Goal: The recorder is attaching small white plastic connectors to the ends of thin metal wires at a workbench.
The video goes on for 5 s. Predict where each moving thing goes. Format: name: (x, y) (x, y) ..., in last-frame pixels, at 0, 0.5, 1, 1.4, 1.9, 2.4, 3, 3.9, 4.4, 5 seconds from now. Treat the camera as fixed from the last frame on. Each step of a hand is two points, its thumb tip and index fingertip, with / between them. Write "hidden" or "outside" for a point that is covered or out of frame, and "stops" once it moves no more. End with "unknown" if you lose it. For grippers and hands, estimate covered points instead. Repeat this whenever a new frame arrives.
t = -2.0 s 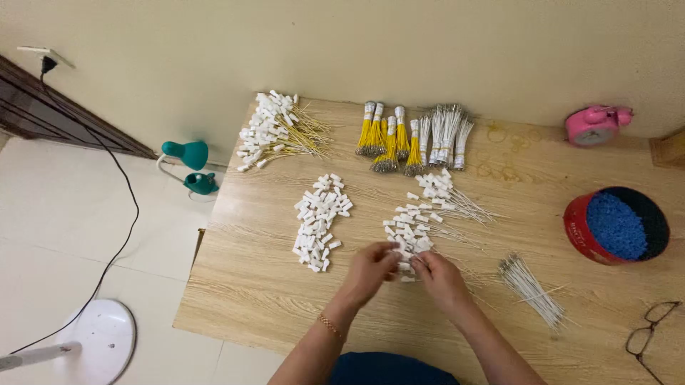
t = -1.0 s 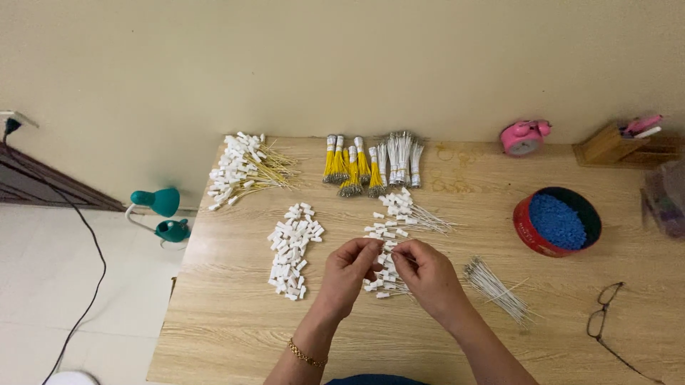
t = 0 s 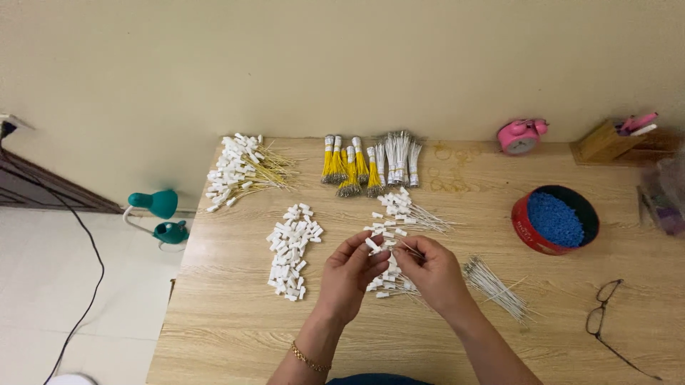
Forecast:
small white plastic connector: hidden hidden hidden hidden hidden (326, 271) (378, 245) (380, 249) hidden hidden
small bunch of thin white wires: (407, 248) (397, 254) (396, 257) (390, 261) (397, 270) (386, 257) (396, 250) (396, 254) (390, 278) hidden
left hand: (364, 244)/(371, 234) (360, 245)/(365, 238) (367, 249)/(369, 245) (366, 255)/(368, 253) (312, 294)/(305, 283) (335, 266)/(331, 254) (367, 244)/(368, 237) (369, 248)/(369, 243) (363, 275)/(361, 270) (300, 294)/(296, 286)
right hand: (397, 254)/(396, 248) (389, 261)/(395, 257) (388, 261)/(390, 254) (384, 265)/(389, 260) (395, 274)/(397, 269) (379, 261)/(379, 256) (398, 256)/(399, 250) (393, 259)/(395, 253) (385, 280)/(388, 277) (463, 262)/(465, 254)

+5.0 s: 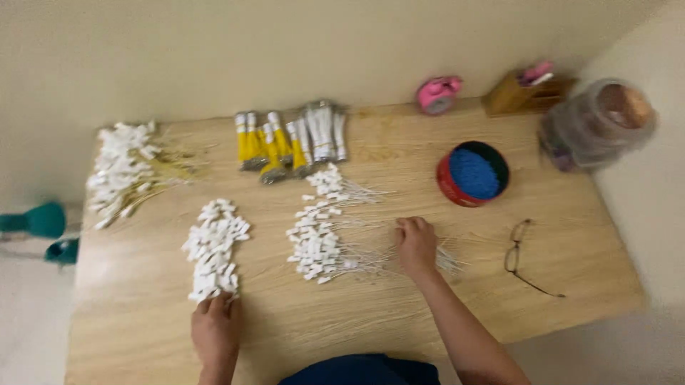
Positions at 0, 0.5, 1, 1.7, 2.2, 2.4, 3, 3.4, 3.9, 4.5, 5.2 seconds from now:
small white plastic connector: hidden (255, 285) (275, 279) (276, 278) (275, 274) (276, 264) (304, 227) (312, 245) (312, 249) (300, 244) (304, 251)
small bunch of thin white wires: hidden hidden hidden (431, 230) (454, 212) (445, 208) (323, 256) (336, 240) (337, 242) (331, 242) (329, 247)
left hand: (234, 301)/(228, 294) (256, 288)/(249, 287) (278, 283)/(271, 278) (277, 283)/(271, 278) (278, 279)/(269, 269) (275, 271)/(275, 265) (304, 233)/(307, 224) (306, 250)/(310, 238) (305, 249)/(312, 249) (284, 244)/(290, 233) (295, 256)/(297, 245)
right hand: (395, 230)/(395, 222) (456, 243)/(456, 237) (439, 249)/(440, 244) (429, 239)/(436, 232) (454, 218)/(459, 212) (454, 211)/(454, 209) (327, 270)/(324, 264) (332, 249)/(330, 245) (327, 248)/(328, 240) (324, 252)/(326, 243) (326, 256)/(327, 246)

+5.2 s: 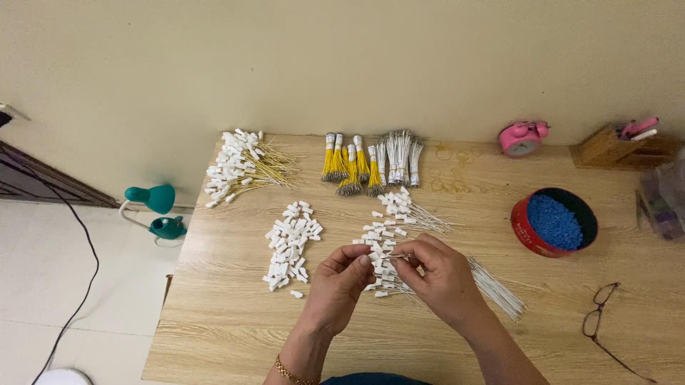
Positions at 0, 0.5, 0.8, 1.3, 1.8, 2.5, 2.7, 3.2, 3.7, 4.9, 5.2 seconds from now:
small white plastic connector: (296, 294) (296, 294) (296, 294) (296, 294) (326, 279) (375, 255) (381, 259) (378, 258) (379, 254) (371, 251) (372, 253)
small bunch of thin white wires: (398, 257) (398, 258) (398, 258) (390, 268) (390, 262) (388, 256) (398, 261) (396, 259) stops
left hand: (364, 259)/(367, 250) (357, 253)/(367, 249) (360, 254)/(369, 248) (364, 262)/(370, 261) (302, 293)/(283, 284) (367, 261)/(370, 251) (374, 261)/(378, 257) (372, 258)/(375, 257) (371, 256)/(373, 252) (361, 253)/(363, 242) (364, 258)/(366, 246)
right hand: (394, 264)/(397, 255) (394, 266)/(396, 257) (385, 267)/(395, 259) (381, 276)/(385, 273) (388, 268)/(390, 267) (385, 261)/(385, 257) (390, 263)/(390, 257) (386, 264)/(385, 260) (387, 262)/(388, 256) (390, 263)/(396, 255) (382, 262)/(386, 258)

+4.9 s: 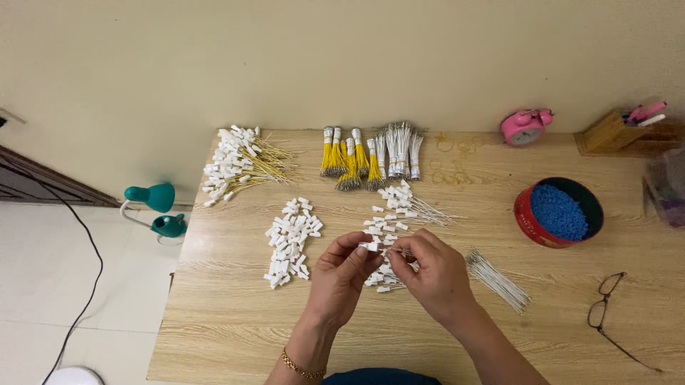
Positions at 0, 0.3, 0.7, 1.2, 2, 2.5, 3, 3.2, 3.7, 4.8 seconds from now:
small white plastic connector: hidden hidden hidden hidden hidden (333, 251) (369, 236) (369, 238) (369, 244) (376, 252)
left hand: (361, 248)/(364, 237) (364, 253)/(367, 241) (369, 259)/(371, 248) (370, 260)/(372, 253) (304, 281)/(295, 276) (338, 256)/(336, 245) (359, 237)/(366, 224) (352, 235)/(361, 237) (351, 236)/(359, 245) (363, 245)/(367, 258)
right hand: (390, 258)/(397, 250) (383, 257)/(387, 253) (380, 257)/(386, 255) (383, 263)/(386, 261) (398, 249)/(395, 239) (394, 245)/(392, 239) (396, 252)/(395, 246) (393, 252)/(393, 245) (390, 253)/(392, 250) (381, 261)/(387, 252)

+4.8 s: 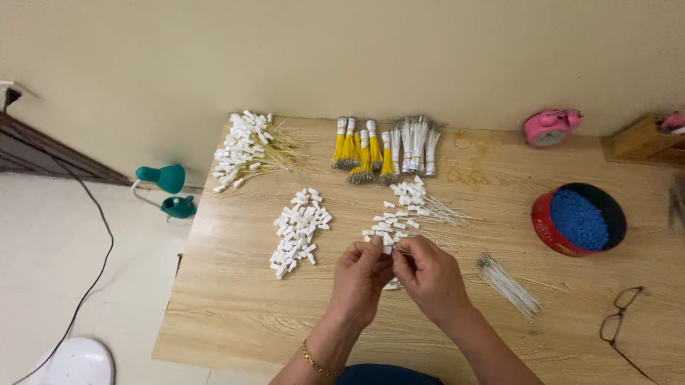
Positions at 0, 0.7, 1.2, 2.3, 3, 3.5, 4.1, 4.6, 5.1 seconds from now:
small white plastic connector: hidden hidden (365, 230) (392, 240) hidden hidden hidden hidden hidden
small white plastic connector: hidden hidden hidden hidden hidden (281, 272) (289, 266) (287, 266) (278, 252)
small bunch of thin white wires: (402, 251) (405, 243) (406, 239) (420, 248) hidden hidden hidden hidden hidden
small bunch of thin white wires: hidden hidden hidden hidden hidden hidden (524, 266) (560, 252) (562, 242)
left hand: (374, 240)/(377, 254) (309, 260)/(304, 256) (360, 231)/(363, 221) (381, 241)/(381, 233) (380, 247)/(370, 233) (294, 272)/(277, 265) (299, 276)/(289, 262) (290, 269)/(286, 262) (284, 253)/(281, 253)
right hand: (393, 257)/(399, 249) (405, 248)/(404, 241) (400, 245)/(399, 236) (411, 252)/(414, 246) (414, 246)/(419, 245) (538, 273)/(542, 270) (525, 277)/(536, 275) (557, 260)/(557, 255) (568, 254)/(559, 250)

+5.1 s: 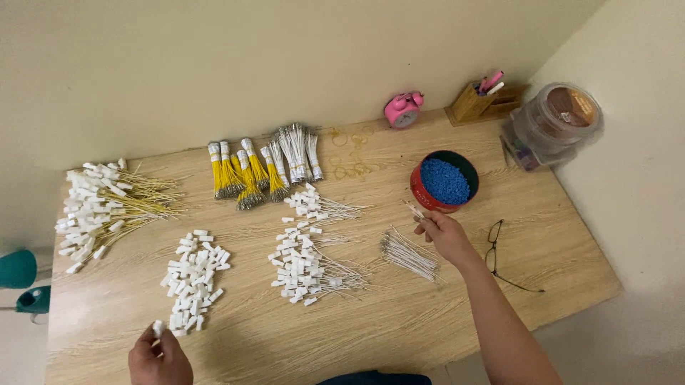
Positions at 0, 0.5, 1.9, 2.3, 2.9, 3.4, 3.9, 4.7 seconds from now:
small white plastic connector: (158, 328) (230, 243) (235, 289) (253, 299) (257, 301) (266, 297) (276, 292) hidden
small bunch of thin white wires: (416, 212) (278, 290) (292, 278) (285, 286) (292, 283) (288, 286) (295, 281) (308, 258)
left hand: (166, 327)/(163, 327) (237, 249)/(242, 239) (233, 299)/(235, 281) (259, 309)/(259, 285) (261, 304)/(262, 291) (270, 301)/(274, 290) (279, 293)/(280, 286) (206, 337)/(202, 331)
right hand: (422, 221)/(417, 219) (293, 289)/(301, 283) (276, 291)/(276, 289) (281, 300)/(280, 284) (287, 296)/(291, 290) (285, 299)/(286, 289) (294, 290)/(297, 286) (310, 269)/(310, 265)

